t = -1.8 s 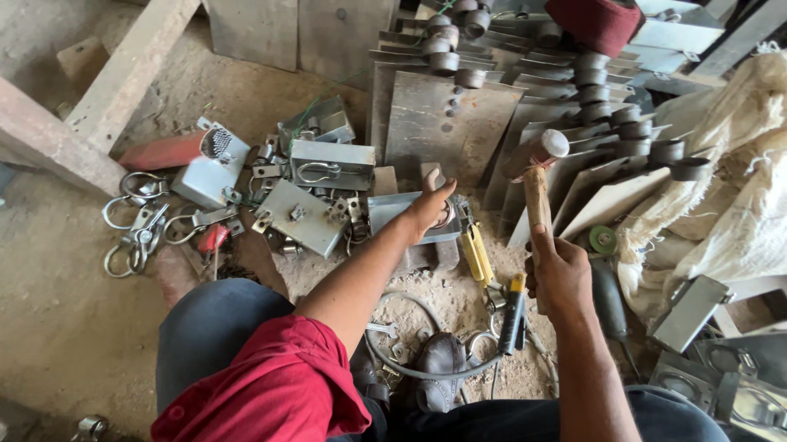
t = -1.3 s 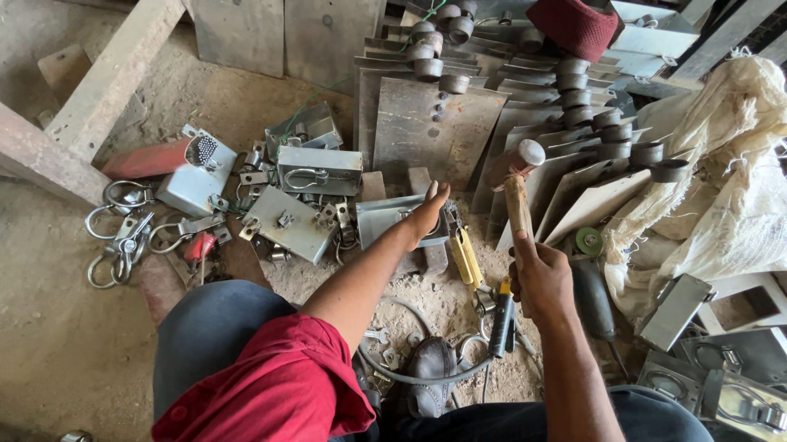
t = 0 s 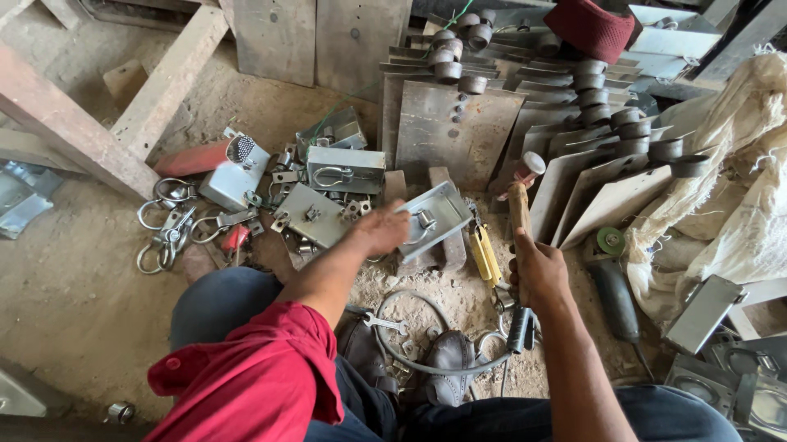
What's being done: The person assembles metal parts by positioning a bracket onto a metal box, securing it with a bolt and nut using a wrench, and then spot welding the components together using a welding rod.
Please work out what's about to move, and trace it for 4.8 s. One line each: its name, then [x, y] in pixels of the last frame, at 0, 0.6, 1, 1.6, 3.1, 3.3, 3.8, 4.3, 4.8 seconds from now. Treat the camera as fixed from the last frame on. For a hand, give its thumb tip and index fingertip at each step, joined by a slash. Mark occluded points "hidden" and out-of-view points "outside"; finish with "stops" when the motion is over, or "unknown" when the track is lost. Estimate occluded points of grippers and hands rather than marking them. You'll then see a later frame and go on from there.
open metal box with ring and bracket: [430, 220] [419, 208] [413, 210] [405, 208] [394, 201] stops
hammer with wooden handle: [519, 209] [503, 226] [500, 231] [438, 310] [425, 357] stops
yellow and black welding electrode holder: [520, 325] [520, 325] [520, 325] [520, 325] [524, 266] [491, 238] [442, 239] [435, 237] [436, 233]
left hand: [399, 234]/[392, 231] [410, 176]/[409, 199] [399, 171]/[394, 199] [384, 165]/[373, 195] [370, 157]/[370, 188] [374, 157]/[371, 191] [374, 160]/[375, 193] stops
right hand: [519, 231]/[512, 250] [505, 251]/[507, 268] [501, 255]/[501, 277] [450, 328]/[471, 338] [510, 273]/[533, 286] [487, 256]/[495, 253] [424, 256]/[444, 256] [411, 251]/[441, 258] [413, 247]/[438, 252]

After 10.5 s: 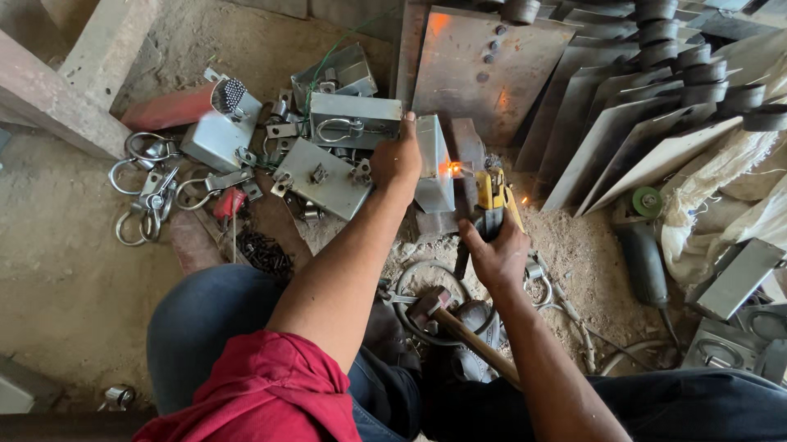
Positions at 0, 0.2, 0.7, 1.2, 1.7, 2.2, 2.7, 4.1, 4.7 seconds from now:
open metal box with ring and bracket: [433, 165] [434, 166] [431, 166] [433, 163] [428, 165] [429, 164] [424, 162] [410, 211] [410, 210]
yellow and black welding electrode holder: [488, 209] [487, 211] [488, 215] [487, 212] [512, 205] [513, 207] [519, 209] [469, 223] [456, 230]
left hand: [411, 112]/[406, 152] [410, 114]/[407, 153] [421, 125]/[409, 129] [412, 115]/[410, 146] [405, 114]/[400, 155] [406, 115]/[406, 153] [392, 116]/[391, 153] [363, 209]/[382, 214] [366, 208]/[383, 216]
right hand: [459, 222]/[482, 223] [457, 224]/[482, 222] [467, 235]/[477, 234] [461, 227]/[479, 224] [485, 211]/[496, 213] [486, 214]/[496, 217] [494, 213]/[502, 217] [455, 231]/[456, 236] [438, 240]/[435, 248]

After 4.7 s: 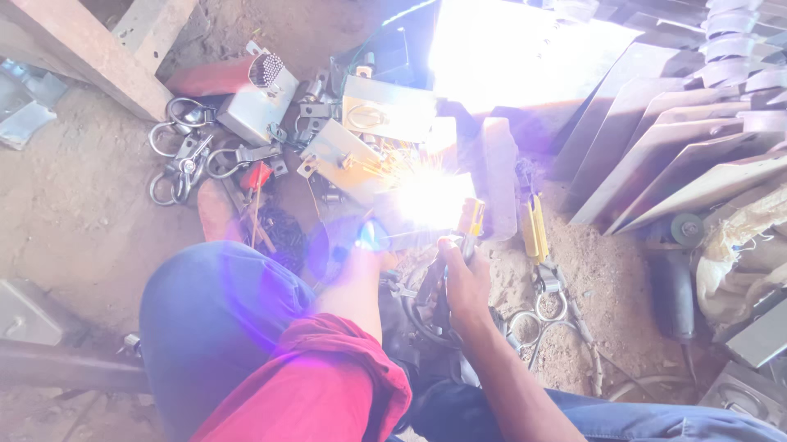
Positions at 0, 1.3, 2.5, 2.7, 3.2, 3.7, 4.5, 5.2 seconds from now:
open metal box with ring and bracket: [424, 209] [422, 211] [439, 197] [446, 192] [439, 192] stops
yellow and black welding electrode holder: [466, 236] [469, 231] [524, 229] [513, 231] [493, 224] [489, 222] stops
left hand: [381, 200]/[397, 210] [380, 202]/[398, 213] [392, 190]/[404, 195] [393, 190]/[411, 186] [389, 189]/[408, 189] [389, 192]/[410, 189] [396, 190]/[414, 181] [393, 191]/[414, 176]
right hand: [446, 244]/[442, 251] [451, 237]/[449, 242] [498, 233]/[505, 237] [487, 241]/[504, 241] [470, 235]/[483, 235] [465, 232]/[480, 230] stops

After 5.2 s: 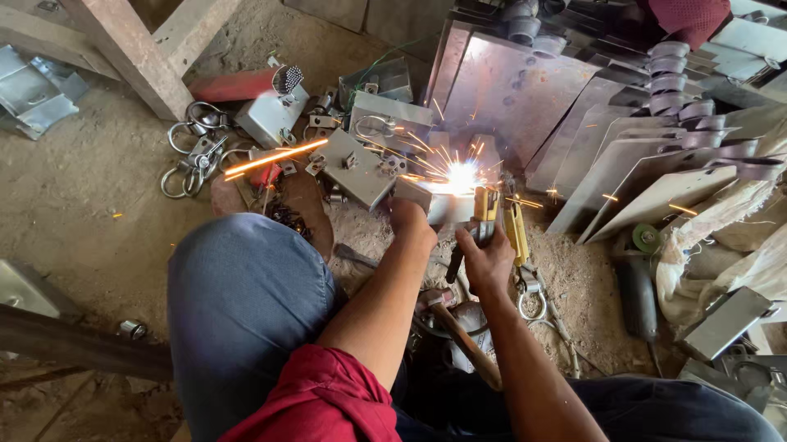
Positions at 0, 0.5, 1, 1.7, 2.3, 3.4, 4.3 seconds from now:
open metal box with ring and bracket: [437, 201] [447, 202] [439, 200] [438, 202] [447, 198] [443, 172] [444, 171]
yellow and black welding electrode holder: [482, 225] [496, 221] [488, 219] [483, 221] [518, 215] [501, 214] [485, 210]
left hand: [394, 195]/[413, 183] [393, 196]/[413, 190] [393, 197]/[412, 195] [394, 194]/[413, 186] [393, 195]/[411, 192] [423, 168]/[422, 191] [418, 173]/[420, 193]
right hand: [458, 232]/[472, 228] [474, 225]/[483, 221] [466, 226]/[474, 227] [460, 226]/[470, 227] [495, 219]/[501, 221] [477, 216]/[489, 225] [464, 215]/[474, 222]

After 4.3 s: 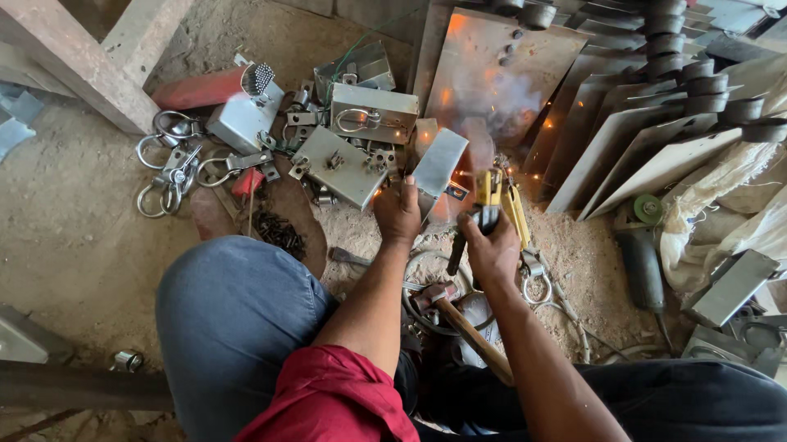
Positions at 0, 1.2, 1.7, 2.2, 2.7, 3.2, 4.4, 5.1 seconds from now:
yellow and black welding electrode holder: [486, 210] [467, 215] [486, 207] [478, 211] [479, 213] [482, 210] [494, 210] [512, 201]
right hand: [464, 218]/[474, 222] [452, 236]/[474, 230] [468, 216]/[474, 223] [456, 220]/[472, 227] [459, 223]/[468, 227] [461, 219]/[471, 221] [475, 215]/[481, 213] [487, 207]/[494, 211]

